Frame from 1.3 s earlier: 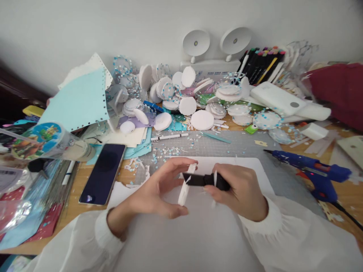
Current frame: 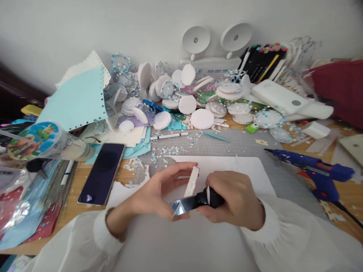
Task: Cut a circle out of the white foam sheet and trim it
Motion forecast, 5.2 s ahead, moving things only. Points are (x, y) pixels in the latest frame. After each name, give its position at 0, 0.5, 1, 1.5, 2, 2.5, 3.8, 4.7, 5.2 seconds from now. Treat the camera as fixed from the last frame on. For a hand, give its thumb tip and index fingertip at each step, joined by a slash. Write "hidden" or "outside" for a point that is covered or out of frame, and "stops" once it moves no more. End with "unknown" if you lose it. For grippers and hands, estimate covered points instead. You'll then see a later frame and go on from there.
white foam disc: (190, 187) (191, 188) (186, 182) (186, 185) (191, 187) (190, 188) (184, 184) (178, 179) (180, 179)
black utility knife: (204, 197) (204, 196) (208, 181) (214, 180) (206, 194) (205, 195) (220, 168) (203, 192) (201, 189)
left hand: (184, 227)/(198, 167) (185, 223)/(198, 167) (184, 216)/(195, 164) (186, 221)/(195, 162) (186, 229)/(198, 171) (184, 228)/(197, 169) (181, 221)/(190, 160) (174, 182)/(183, 160) (187, 200)/(188, 165)
right hand: (198, 207)/(211, 197) (197, 203)/(212, 195) (202, 187)/(217, 183) (206, 185)/(218, 183) (199, 202)/(214, 195) (199, 203)/(212, 195) (213, 171)/(222, 174) (193, 196)/(215, 191) (191, 192)/(213, 190)

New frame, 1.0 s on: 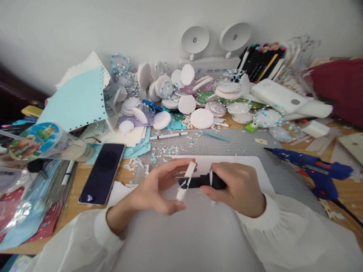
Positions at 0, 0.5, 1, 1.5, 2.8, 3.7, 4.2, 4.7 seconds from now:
white foam disc: (185, 181) (186, 184) (191, 186) (189, 187) (184, 183) (177, 178) (179, 178) (176, 179)
black utility knife: (207, 180) (213, 179) (205, 193) (205, 194) (219, 167) (203, 191) (201, 188) (219, 169)
left hand: (183, 215)/(195, 163) (185, 219)/(194, 161) (185, 227)/(198, 170) (184, 226)/(196, 168) (180, 220)/(190, 159) (174, 181)/(182, 159) (186, 199)/(187, 164) (172, 179)/(182, 159)
right hand: (201, 186)/(217, 182) (205, 183)/(217, 182) (198, 201)/(213, 194) (198, 202)/(212, 194) (212, 170)/(222, 173) (192, 195)/(214, 189) (191, 191)/(213, 189) (208, 172)/(222, 176)

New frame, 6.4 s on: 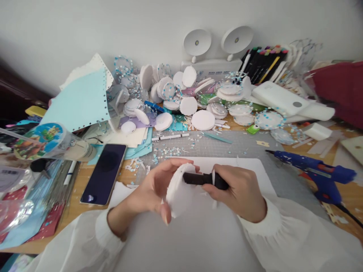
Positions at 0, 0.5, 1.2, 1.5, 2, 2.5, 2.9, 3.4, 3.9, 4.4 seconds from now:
white foam disc: (180, 190) (188, 189) (185, 181) (186, 183) (182, 187) (183, 191) (180, 191) (176, 195) (180, 188) (182, 185)
black utility knife: (210, 179) (208, 184) (217, 193) (216, 209) (211, 185) (202, 198) (205, 191) (219, 168) (207, 193) (204, 199)
left hand: (166, 231)/(192, 165) (186, 245)/(200, 168) (184, 204)/(195, 162) (181, 202)/(199, 165) (185, 211)/(195, 166) (183, 213)/(189, 172) (183, 214)/(187, 173) (180, 219)/(183, 172) (189, 224)/(188, 162) (189, 213)/(194, 163)
right hand: (202, 184)/(216, 184) (201, 189)/(214, 187) (202, 191)/(215, 184) (207, 188)/(205, 191) (202, 190)/(213, 183) (193, 206)/(211, 198) (196, 200)/(214, 192) (208, 176)/(218, 176) (198, 200)/(213, 193) (197, 206)/(212, 196)

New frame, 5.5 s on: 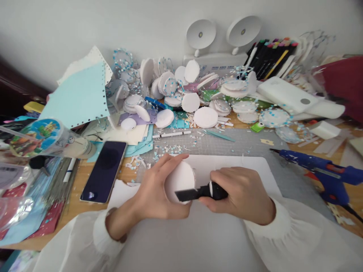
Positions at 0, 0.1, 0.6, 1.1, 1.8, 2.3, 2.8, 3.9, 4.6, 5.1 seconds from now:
white foam disc: (180, 182) (180, 183) (182, 185) (180, 186) (183, 195) (184, 188) stops
black utility knife: (207, 190) (210, 186) (205, 195) (209, 188) (219, 167) (208, 192) (205, 193) (205, 193) (205, 196) (208, 192)
left hand: (185, 201)/(189, 156) (186, 202)/(190, 157) (183, 204)/(191, 159) (182, 205)/(193, 160) (184, 216)/(194, 163) (191, 210)/(191, 170) (189, 207)/(187, 168) (187, 208)/(189, 173) stops
right hand: (199, 195)/(219, 189) (200, 191)/(221, 187) (197, 200)/(219, 195) (201, 194)/(221, 190) (210, 174)/(225, 176) (199, 196)/(219, 191) (196, 199)/(217, 193) (197, 200)/(218, 193) (196, 201)/(218, 194) (200, 197)/(220, 191)

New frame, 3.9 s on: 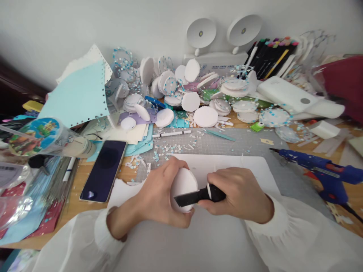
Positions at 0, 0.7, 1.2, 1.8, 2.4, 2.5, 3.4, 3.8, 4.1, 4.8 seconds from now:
white foam disc: (184, 189) (184, 188) (183, 188) (182, 189) (179, 188) (175, 181) (171, 146) (169, 144) (166, 147) (196, 141)
black utility knife: (205, 193) (205, 195) (208, 191) (211, 185) (221, 164) (220, 161) (217, 151) (225, 141) (226, 140) (225, 145)
left hand: (187, 208)/(189, 172) (187, 205)/(187, 171) (186, 206)/(187, 171) (185, 208)/(188, 171) (187, 217)/(186, 171) (184, 209)/(185, 167) (163, 148)/(161, 146) (172, 151)/(166, 143) (167, 159)/(160, 148) (231, 216)/(223, 179)
right hand: (197, 199)/(217, 192) (196, 200)/(218, 193) (200, 196)/(220, 190) (201, 191)/(222, 187) (213, 167)/(225, 170) (212, 165)/(224, 168) (209, 155)/(219, 156) (225, 150)/(229, 148) (226, 148)/(229, 147) (226, 150)/(226, 140)

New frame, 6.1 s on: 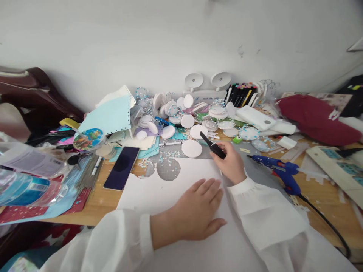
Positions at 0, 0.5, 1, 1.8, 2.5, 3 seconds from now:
black utility knife: (216, 149) (214, 150) (211, 151) (211, 215) (228, 152) (230, 152)
left hand: (230, 224)/(228, 191) (165, 221)/(166, 190) (108, 223)/(112, 201) (183, 203)/(187, 206) (151, 201)/(152, 211) (160, 199)/(160, 203)
right hand: (213, 153)/(216, 144) (212, 155)/(214, 146) (209, 155)/(209, 147) (199, 214)/(187, 203) (229, 153)/(224, 147) (228, 168)/(225, 169)

